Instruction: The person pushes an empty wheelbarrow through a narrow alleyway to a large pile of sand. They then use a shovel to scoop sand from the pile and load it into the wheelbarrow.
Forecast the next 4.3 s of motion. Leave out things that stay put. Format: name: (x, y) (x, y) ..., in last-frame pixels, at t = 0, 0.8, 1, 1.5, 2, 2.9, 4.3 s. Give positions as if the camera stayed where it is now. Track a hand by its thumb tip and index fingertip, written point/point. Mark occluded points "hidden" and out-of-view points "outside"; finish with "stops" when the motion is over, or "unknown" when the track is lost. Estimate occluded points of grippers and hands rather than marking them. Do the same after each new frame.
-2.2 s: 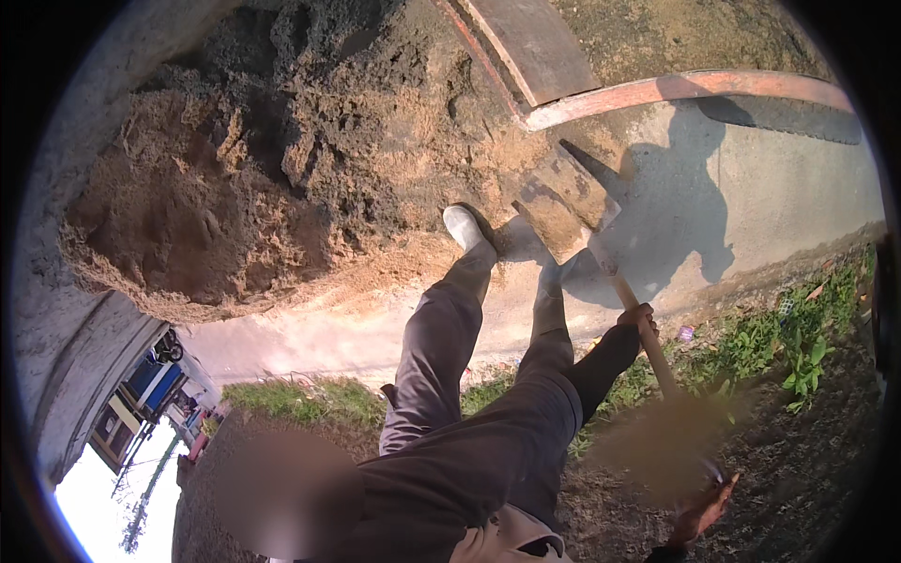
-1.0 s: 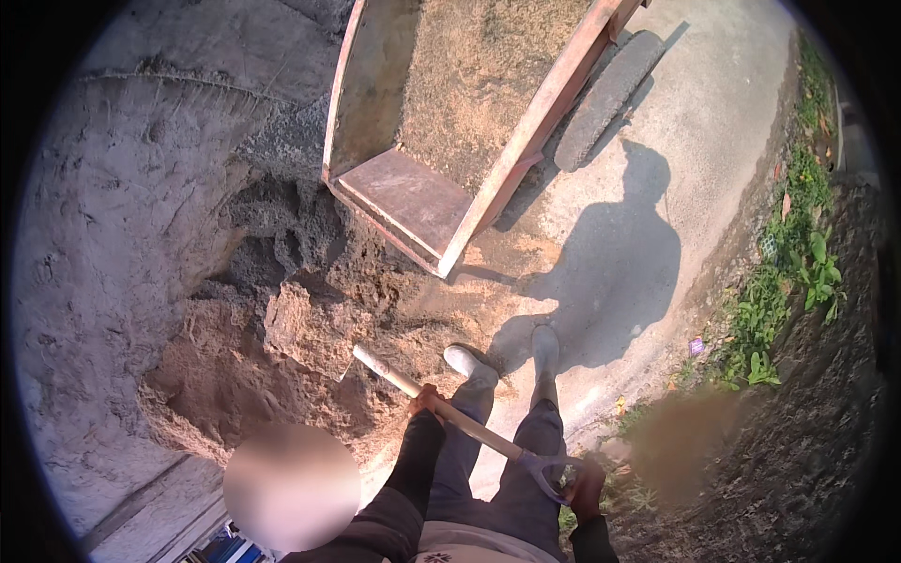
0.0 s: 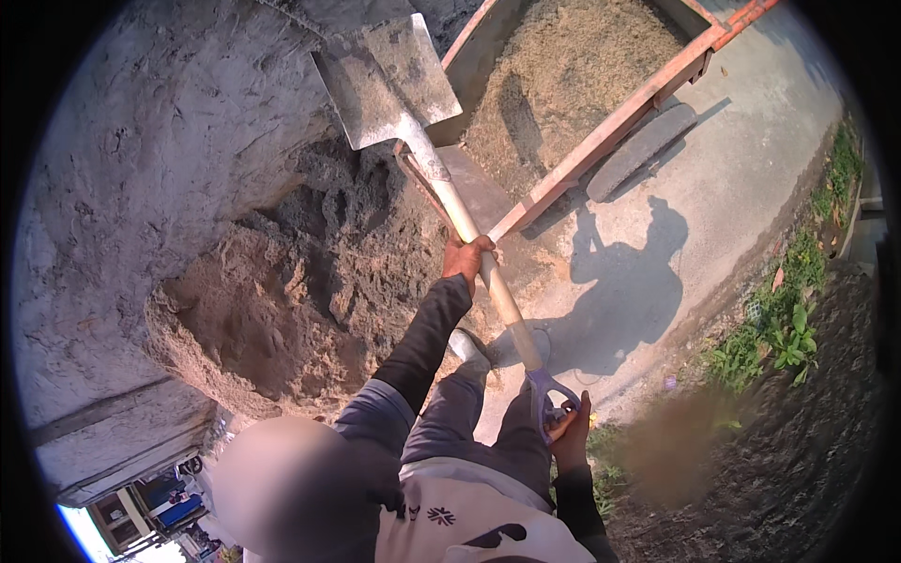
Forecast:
shovel with wooden shaft and purple grip: (462, 222) (551, 343) (491, 337) (466, 362) (467, 322) (449, 307) (480, 383)
left hand: (488, 242)/(479, 233) (576, 343)/(575, 349) (507, 331)/(506, 334) (466, 355)/(467, 358) (492, 332)/(483, 326) (478, 316)/(476, 316) (488, 376)/(486, 380)
right hand: (586, 394)/(570, 405) (679, 383)/(671, 402) (594, 341)/(592, 356) (577, 379)/(573, 392) (604, 440)/(588, 451) (615, 418)/(599, 436) (577, 384)/(576, 397)

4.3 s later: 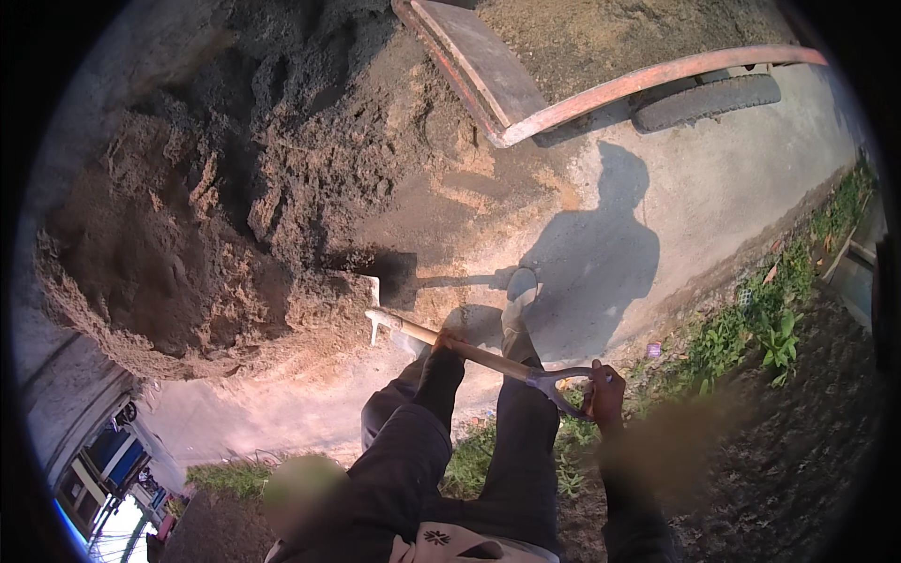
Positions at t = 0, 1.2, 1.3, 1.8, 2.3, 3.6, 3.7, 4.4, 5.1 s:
shovel with wooden shaft and purple grip: (450, 343) (385, 328) (361, 378) (352, 385) (391, 399) (366, 251) (318, 252) (216, 380) (185, 401)
left hand: (453, 328)/(451, 333) (425, 321)/(416, 318) (394, 349)/(394, 349) (327, 353)/(328, 358) (362, 397)/(381, 391) (270, 465)/(311, 479) (276, 472)/(314, 484) (357, 527)/(366, 526) (329, 557)/(328, 554)
right hand: (597, 362)/(594, 379) (631, 418)/(613, 416) (629, 420)/(616, 422) (409, 478)/(421, 458) (394, 299)/(400, 312) (469, 65)/(483, 92) (405, 67)/(424, 87) (201, 322)/(205, 322) (191, 381)/(195, 377)

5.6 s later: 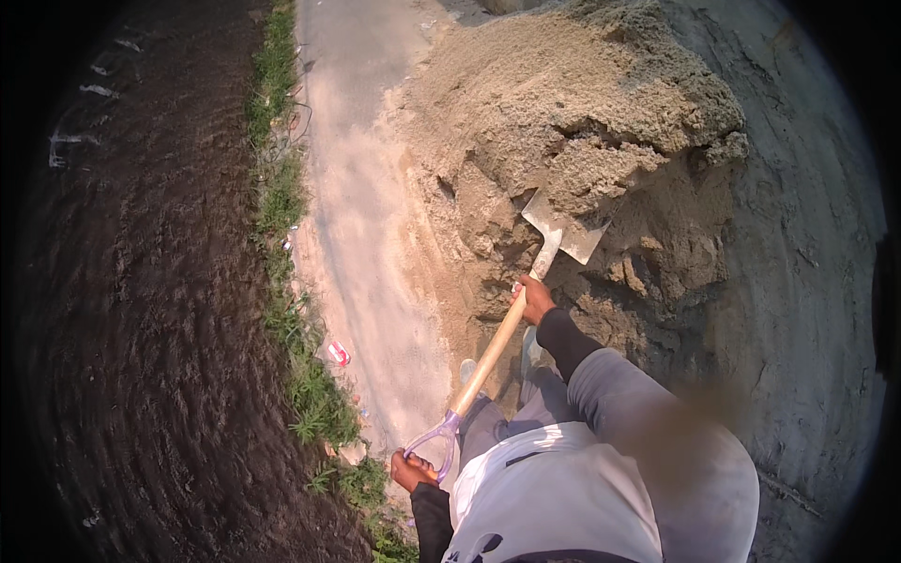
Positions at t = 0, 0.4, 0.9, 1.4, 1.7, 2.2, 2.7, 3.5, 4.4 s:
shovel with wooden shaft and purple grip: (520, 303) (526, 364) (639, 477) (661, 456) (582, 379) (440, 355) (573, 218) (528, 359) outside
left hand: (397, 451)/(407, 456) (345, 432)/(350, 442) (538, 405)/(530, 410) (545, 346)/(534, 357) (385, 360)/(385, 380) (311, 496)/(329, 508) (431, 342)/(445, 358) (354, 405)/(357, 417) (637, 553)/(647, 543)
right hand: (520, 278)/(520, 281) (532, 344)/(530, 347) (649, 465)/(643, 465) (672, 447)/(667, 445) (599, 358)/(596, 361) (446, 326)/(449, 329) (581, 188)/(579, 193) (536, 339)/(534, 343) outside

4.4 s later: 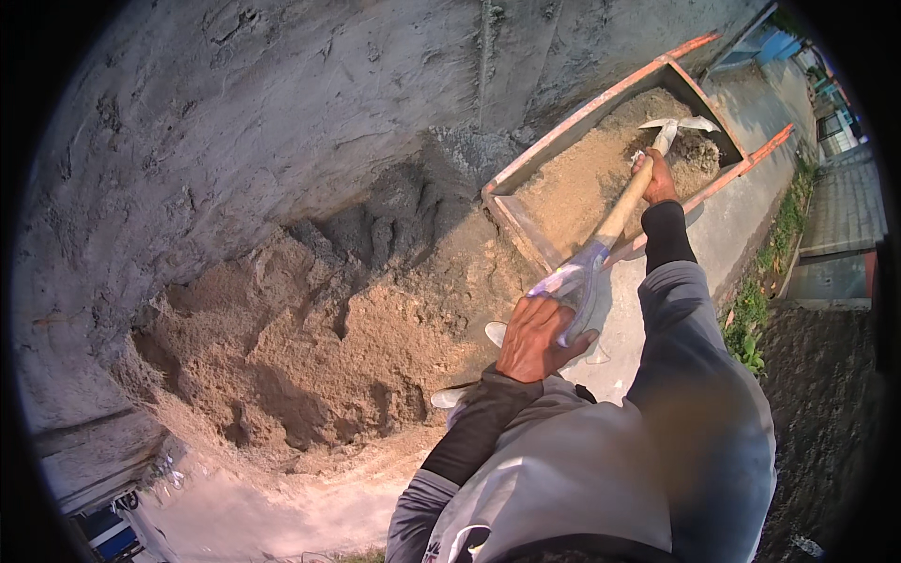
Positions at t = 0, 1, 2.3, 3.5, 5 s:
shovel with wooden shaft and purple grip: (629, 197) (389, 439) (337, 472) (535, 179) (325, 479)
left hand: (580, 331)/(564, 320) (478, 559)/(490, 556) outside/(464, 557) (474, 350)/(458, 343) outside/(456, 558)
right hand: (641, 148)/(639, 152) (372, 428)/(377, 429) (323, 455)/(328, 454) (549, 128)/(546, 136) (311, 468)/(314, 465)

